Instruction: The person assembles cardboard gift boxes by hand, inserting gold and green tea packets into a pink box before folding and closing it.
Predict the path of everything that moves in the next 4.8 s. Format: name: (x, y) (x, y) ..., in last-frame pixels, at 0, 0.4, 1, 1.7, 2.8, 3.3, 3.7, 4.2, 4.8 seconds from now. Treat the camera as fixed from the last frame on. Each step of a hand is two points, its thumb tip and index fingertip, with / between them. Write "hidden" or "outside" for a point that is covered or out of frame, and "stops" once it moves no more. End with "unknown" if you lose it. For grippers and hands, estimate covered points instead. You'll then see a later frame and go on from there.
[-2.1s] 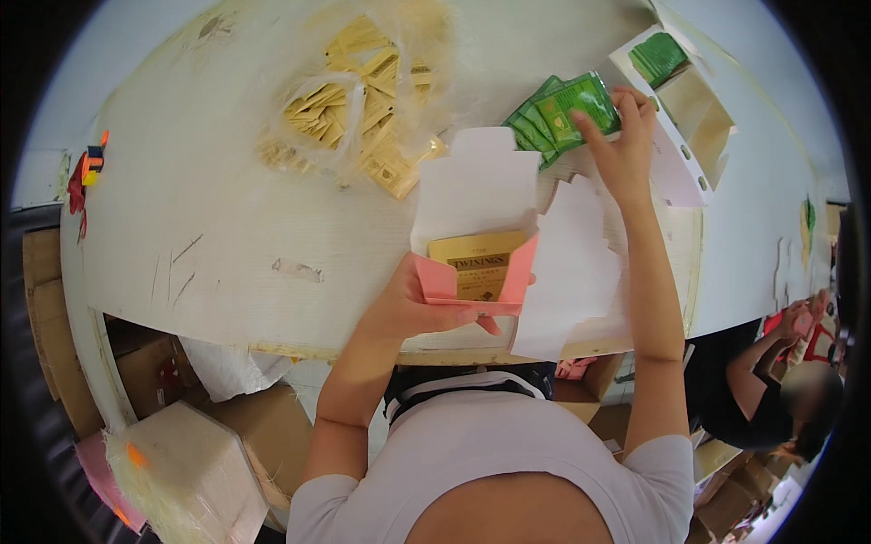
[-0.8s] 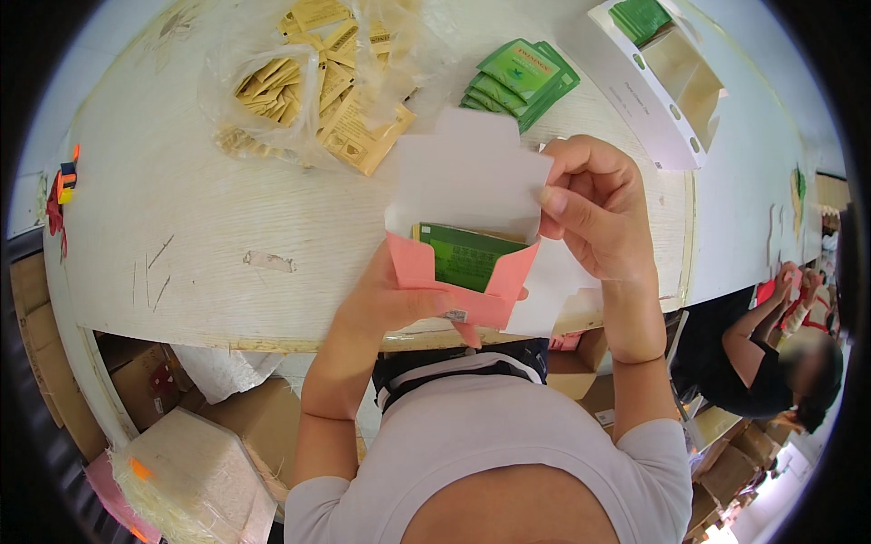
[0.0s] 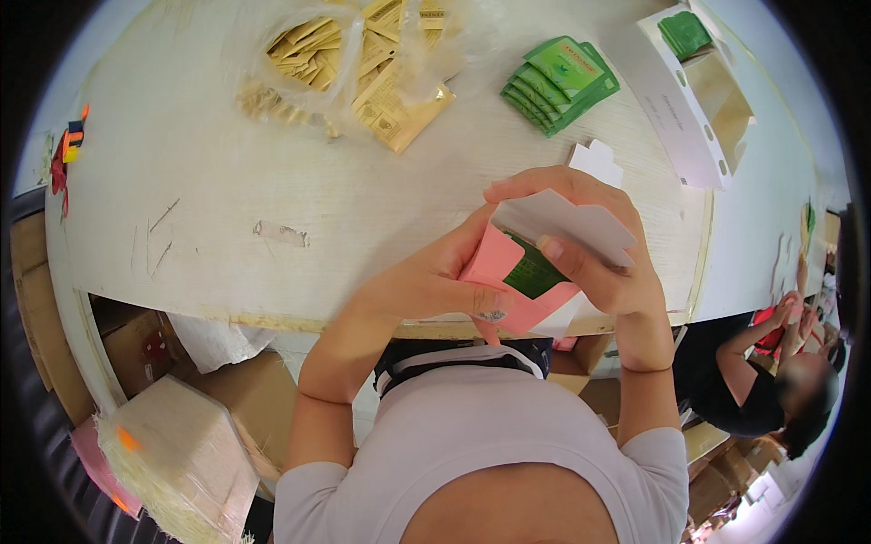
pink gift box: (533, 265) (529, 287) (510, 249) (497, 243) (525, 254) (515, 246) (514, 245) (507, 242) (514, 250)
left hand: (515, 305)/(528, 206) (505, 310)/(540, 221) (514, 262)/(524, 190) (493, 246)/(502, 178) (515, 263)/(528, 207) (491, 236)/(515, 186) (492, 228)/(515, 186) (455, 191)/(502, 174) (467, 190)/(515, 191)
right hand: (548, 248)/(515, 198) (554, 268)/(514, 215) (521, 239)/(511, 158) (534, 226)/(519, 193) (547, 287)/(528, 189) (510, 273)/(520, 175) (506, 256)/(524, 177) (533, 217)/(519, 193) (527, 250)/(536, 191)

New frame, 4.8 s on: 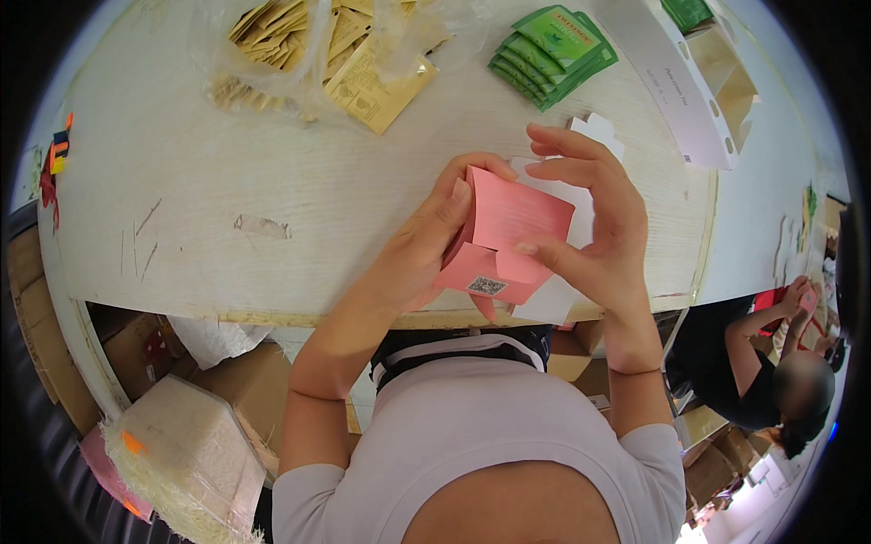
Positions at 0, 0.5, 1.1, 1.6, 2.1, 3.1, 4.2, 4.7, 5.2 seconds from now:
pink gift box: (506, 235) (508, 242) (506, 239) (510, 236) (517, 205) (538, 229) (526, 198) (525, 247) (531, 234)
left hand: (451, 170)/(507, 170) (477, 290)/(511, 164) (483, 290)/(502, 161) (497, 294)/(500, 160) (514, 252)/(500, 137) (523, 273)/(522, 169) (507, 241)/(463, 118) (513, 238)/(480, 140) (526, 238)/(487, 158)
right hand: (521, 234)/(530, 169) (522, 253)/(512, 182) (527, 246)/(493, 178) (534, 245)/(496, 181) (538, 201)/(520, 152) (562, 228)/(528, 134) (549, 204)/(558, 139) (544, 260)/(626, 123) (562, 302)/(603, 148)

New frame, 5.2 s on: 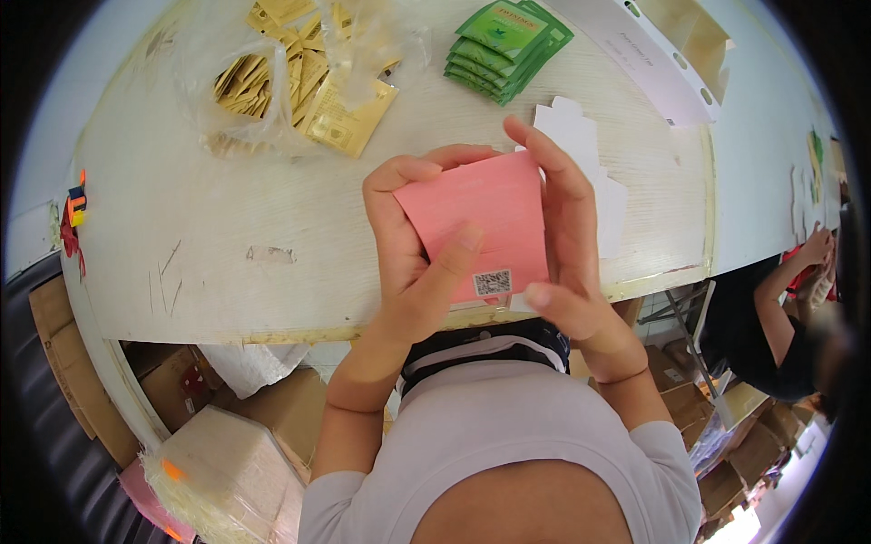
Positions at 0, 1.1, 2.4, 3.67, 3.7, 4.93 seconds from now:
pink gift box: (480, 224) (492, 228) (516, 209) (501, 242) (503, 240) (511, 279)
left hand: (479, 229)/(429, 163) (477, 230)/(444, 166) (510, 254)/(463, 201) (493, 239)/(453, 157) (496, 237)/(455, 154) (471, 234)/(510, 168)
right hand: (524, 285)/(540, 127) (523, 224)/(578, 165) (545, 201)/(548, 181) (566, 190)/(515, 147) (558, 194)/(512, 152) (532, 301)/(507, 198)

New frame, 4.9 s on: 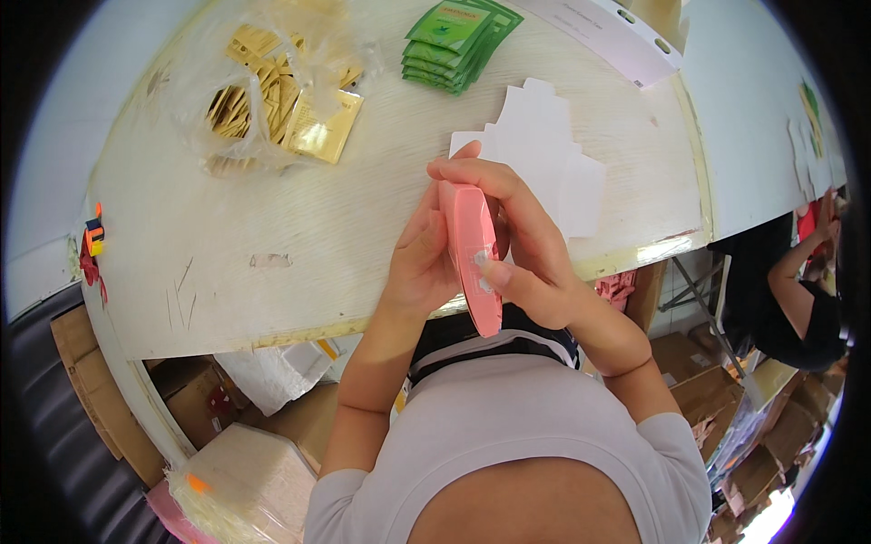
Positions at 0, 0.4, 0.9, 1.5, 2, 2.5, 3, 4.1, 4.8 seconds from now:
pink gift box: (471, 252) (477, 250) (480, 262) (473, 243) (477, 209) (465, 209) (482, 217) (645, 302) hidden
left hand: (424, 211)/(468, 150) (437, 212)/(471, 154) (446, 215)/(488, 160) (434, 211)/(462, 154) (465, 235)/(436, 138) (447, 218)/(426, 162) (454, 201)/(444, 169) (570, 260)/(568, 203) (442, 230)/(442, 176)
right hand: (486, 267)/(451, 172) (486, 254)/(459, 182) (486, 234)/(467, 208) (517, 186)/(466, 180) (508, 159)/(484, 125) (525, 129)/(464, 140) (517, 166)/(493, 166) (655, 311)/(664, 302) (635, 252)/(668, 209)

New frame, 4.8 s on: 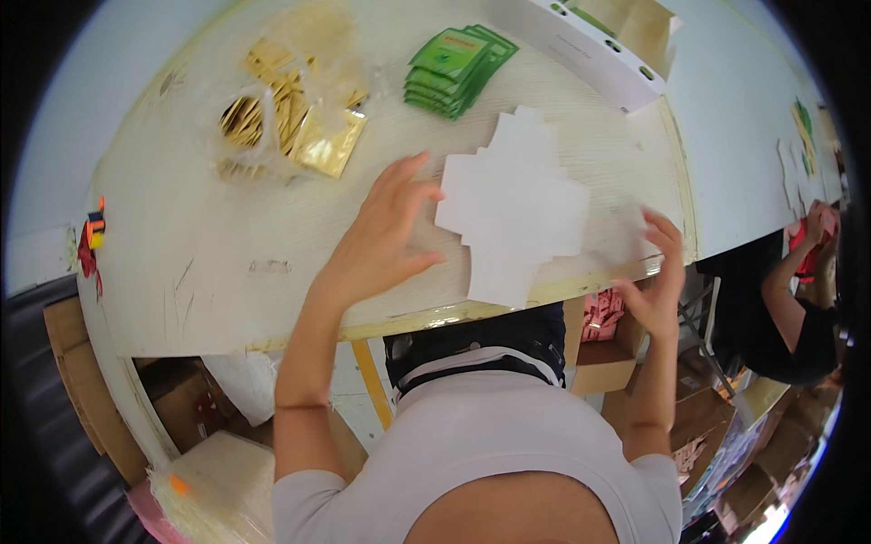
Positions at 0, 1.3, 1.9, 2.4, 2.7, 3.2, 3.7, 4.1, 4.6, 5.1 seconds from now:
pink and white box blank: (513, 207) (453, 184) (433, 193) (459, 168) (475, 162) (489, 171) (468, 201) (465, 202) (460, 199) (460, 187)
left hand: (436, 245)/(437, 194) (418, 266)/(432, 202) (430, 249)/(431, 143) (485, 229)/(389, 117) (475, 223)/(418, 130) (475, 242)/(446, 140) (450, 220)/(460, 155) (432, 197)/(462, 151) (418, 192)/(483, 168) (418, 209)/(475, 153)
right hand: (619, 269)/(650, 228) (476, 210)/(547, 100) (423, 243)/(448, 145) (506, 286)/(470, 212) (492, 223)/(480, 191) (485, 227)/(474, 198) (453, 259)/(454, 251) (489, 224)/(485, 233) (476, 219)/(479, 183) (464, 230)/(461, 218)

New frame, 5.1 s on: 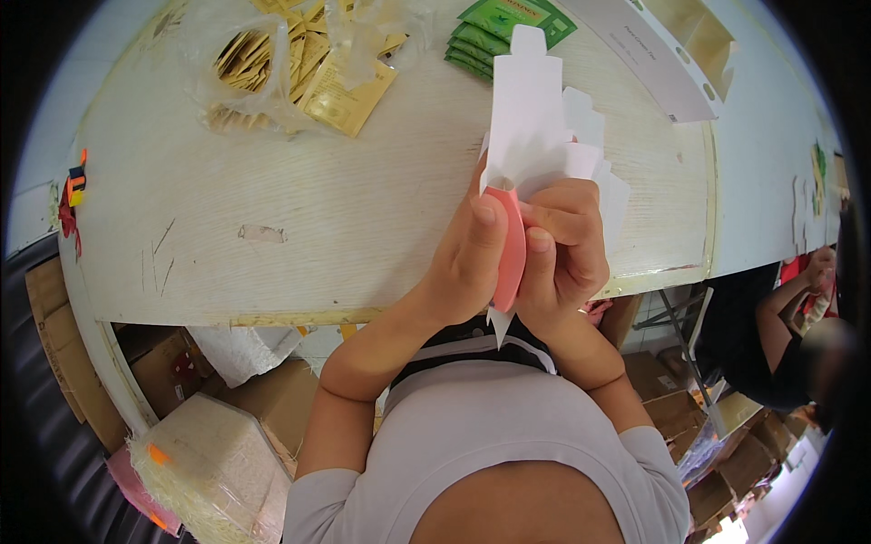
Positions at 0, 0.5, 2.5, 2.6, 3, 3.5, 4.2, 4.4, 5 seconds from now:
pink and white box blank: (524, 177) (516, 161) (457, 185) (457, 185) (463, 184) (442, 182) (484, 195) (486, 195) (447, 190)
left hand: (491, 204)/(541, 138) (472, 229)/(517, 169) (465, 236)/(451, 163) (476, 247)/(459, 164) (529, 285)/(519, 147) (474, 260)/(467, 155) (510, 279)/(497, 180) (521, 285)/(497, 168) (513, 261)/(490, 123)
right hand: (514, 224)/(516, 211) (496, 229)/(498, 216) (514, 213)/(536, 187) (514, 214)/(534, 193) (516, 219)/(525, 202) (552, 255)/(547, 211) (549, 192)/(573, 170) (547, 191)/(566, 186) (508, 242)/(518, 214)

